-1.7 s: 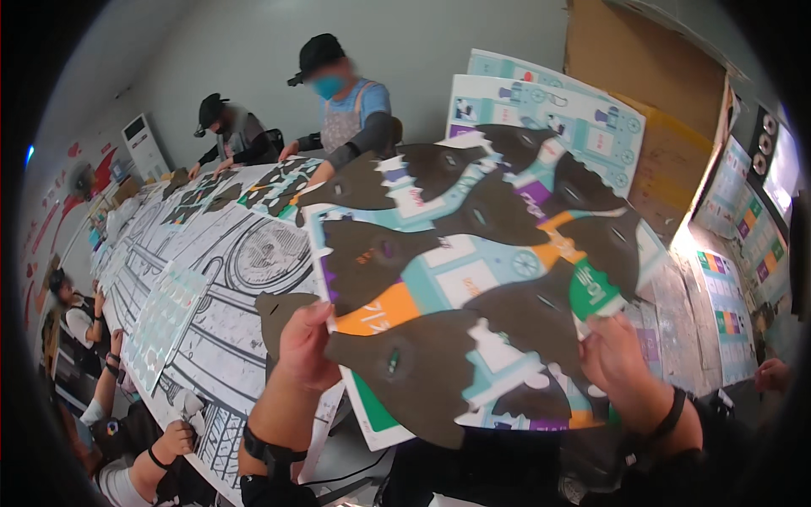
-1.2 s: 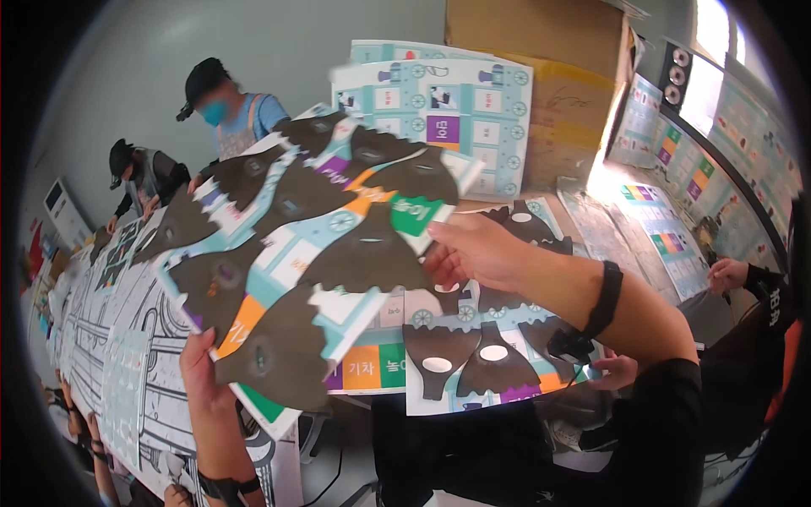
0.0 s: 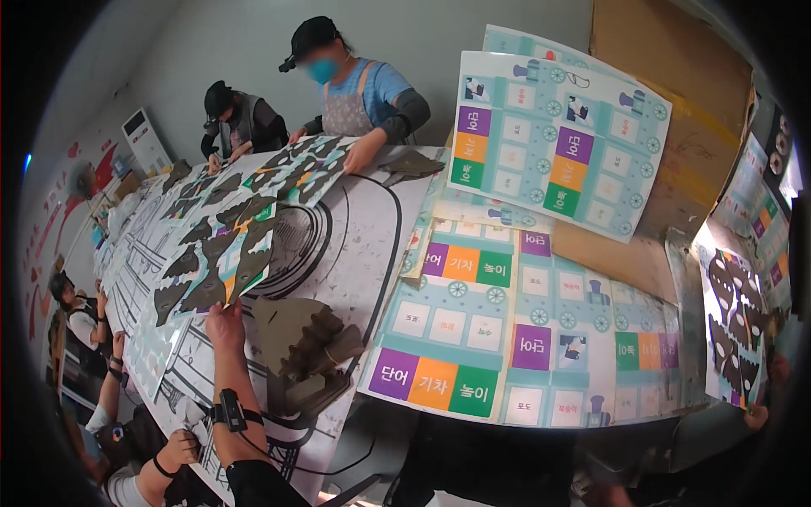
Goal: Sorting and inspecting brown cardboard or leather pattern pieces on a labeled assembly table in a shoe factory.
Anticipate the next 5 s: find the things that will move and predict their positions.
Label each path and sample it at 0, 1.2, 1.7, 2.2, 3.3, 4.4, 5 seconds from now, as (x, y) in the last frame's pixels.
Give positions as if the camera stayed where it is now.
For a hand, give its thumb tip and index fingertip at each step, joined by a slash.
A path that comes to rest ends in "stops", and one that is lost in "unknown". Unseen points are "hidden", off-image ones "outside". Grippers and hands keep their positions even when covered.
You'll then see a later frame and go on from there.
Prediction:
printed sheet carrying brown pieces with small slots: (224, 248) (302, 225) (523, 173) stops
printed sheet carrying brown pieces with white ovals: (304, 167) (304, 167) (304, 167) (351, 139) (583, 308) (603, 317) (619, 310)
left hand: (216, 303)/(217, 293) (244, 283)/(251, 300) (283, 205)/(309, 205) (310, 224)/(307, 196) (444, 436)/(434, 385) (487, 349)/(485, 327) (509, 334)/(508, 321)
right hand: (585, 498)/(586, 489) (565, 504)/(568, 497) outside (586, 477)/(584, 463) (669, 409)/(669, 402) (663, 386)/(655, 387) (665, 378)/(663, 380)

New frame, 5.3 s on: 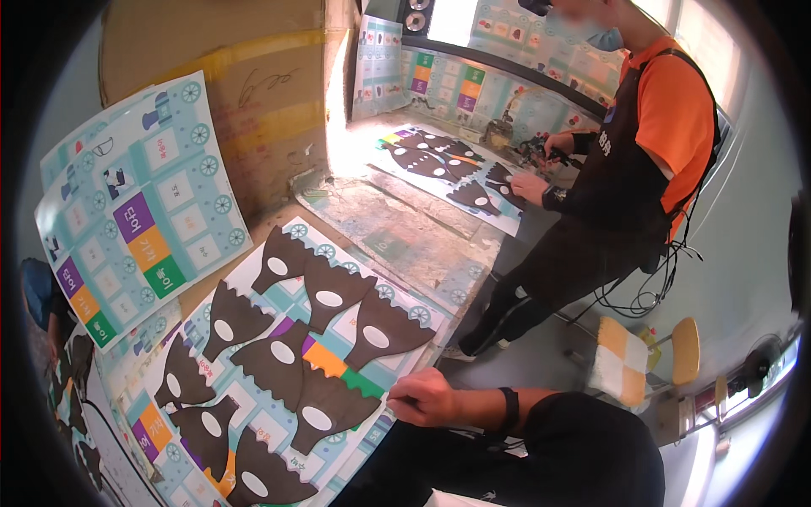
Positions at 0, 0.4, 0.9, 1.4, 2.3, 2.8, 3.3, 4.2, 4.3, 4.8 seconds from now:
printed sheet carrying brown pieces with white ovals: (288, 363) (285, 364) (287, 363) (288, 363) (282, 370) (286, 366) (289, 365) (284, 368) (288, 368) (261, 405)
left hand: outside/(216, 501) outside/(216, 506) outside/(217, 505) outside/(218, 506) outside outside/(217, 506) outside outside outside outside
right hand: (390, 403)/(395, 402) (386, 404)/(391, 402) (387, 405)/(393, 401) (389, 405)/(395, 401) (384, 409)/(390, 405) (387, 406)/(393, 402) (387, 406)/(393, 402) (387, 406)/(392, 404) (388, 406)/(394, 403) (388, 422)/(390, 421)

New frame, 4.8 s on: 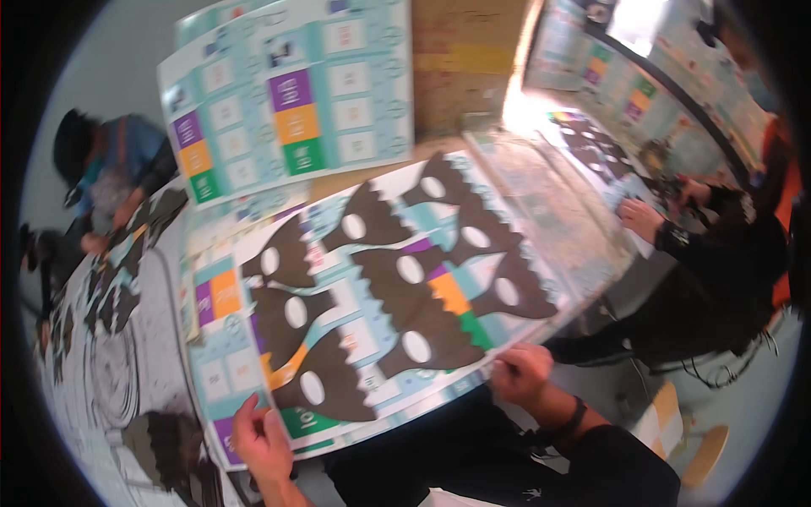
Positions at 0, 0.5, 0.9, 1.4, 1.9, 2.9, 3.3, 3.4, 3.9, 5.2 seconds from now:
printed sheet carrying brown pieces with white ovals: (387, 294) (346, 333) (344, 336) (345, 334) (342, 337) (331, 352) (337, 345) (339, 345) (341, 339) (343, 334)
left hand: (267, 418)/(252, 401) (269, 439)/(251, 424) (273, 445)/(254, 431) (270, 445)/(252, 430) (270, 450)/(251, 437) (271, 456)/(252, 443) (271, 456)/(252, 443) (272, 455)/(253, 442) (271, 453)/(252, 440) (270, 446)/(252, 432)
right hand: (495, 361)/(499, 360) (497, 383)/(500, 380) (500, 390)/(503, 386) stops

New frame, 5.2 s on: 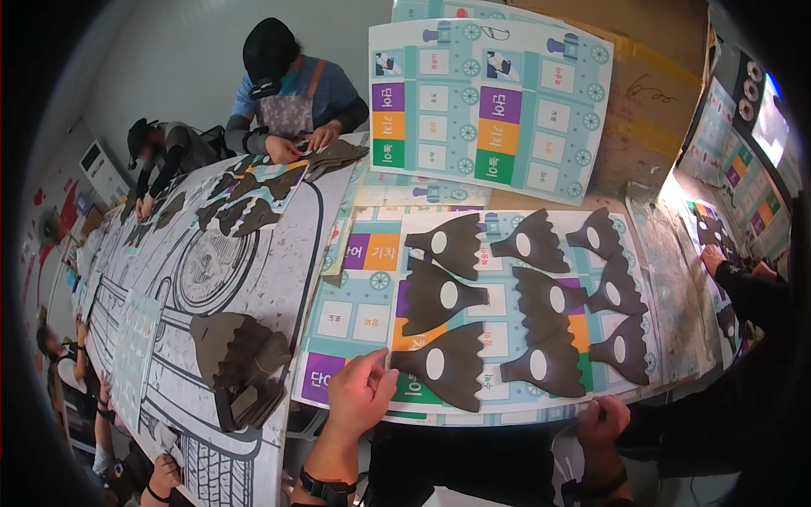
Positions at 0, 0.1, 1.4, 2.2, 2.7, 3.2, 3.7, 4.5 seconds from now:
printed sheet carrying brown pieces with white ovals: (516, 307) (516, 307) (513, 308) (579, 290) (588, 287) stops
left hand: (394, 375)/(385, 355) (393, 374)/(385, 356) (390, 376)/(382, 356) (424, 348)/(412, 331) (431, 348)/(421, 331) stops
right hand: (595, 402)/(597, 402) (595, 402)/(597, 402) (593, 403)/(596, 404) (608, 376)/(615, 375) (613, 372)/(619, 372) stops

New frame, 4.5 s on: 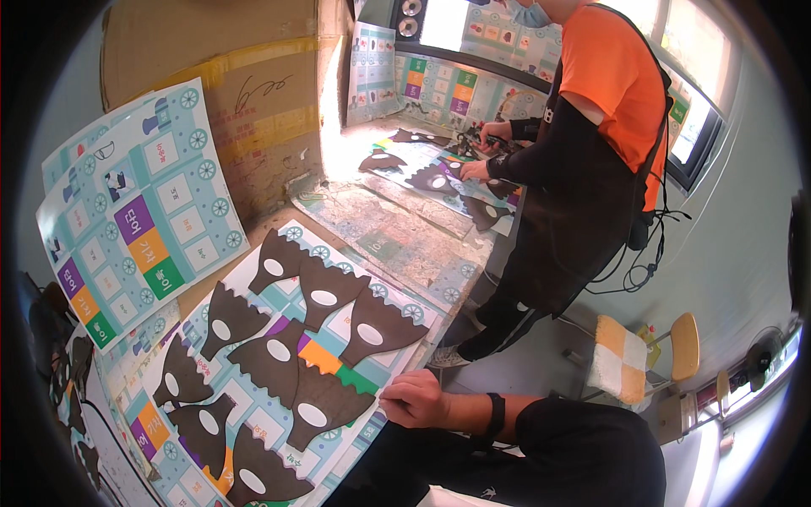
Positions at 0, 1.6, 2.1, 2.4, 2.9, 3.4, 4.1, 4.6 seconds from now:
printed sheet carrying brown pieces with white ovals: (283, 363) (282, 361) (285, 361) (289, 369) (291, 367) (280, 346) (286, 353) (288, 356)

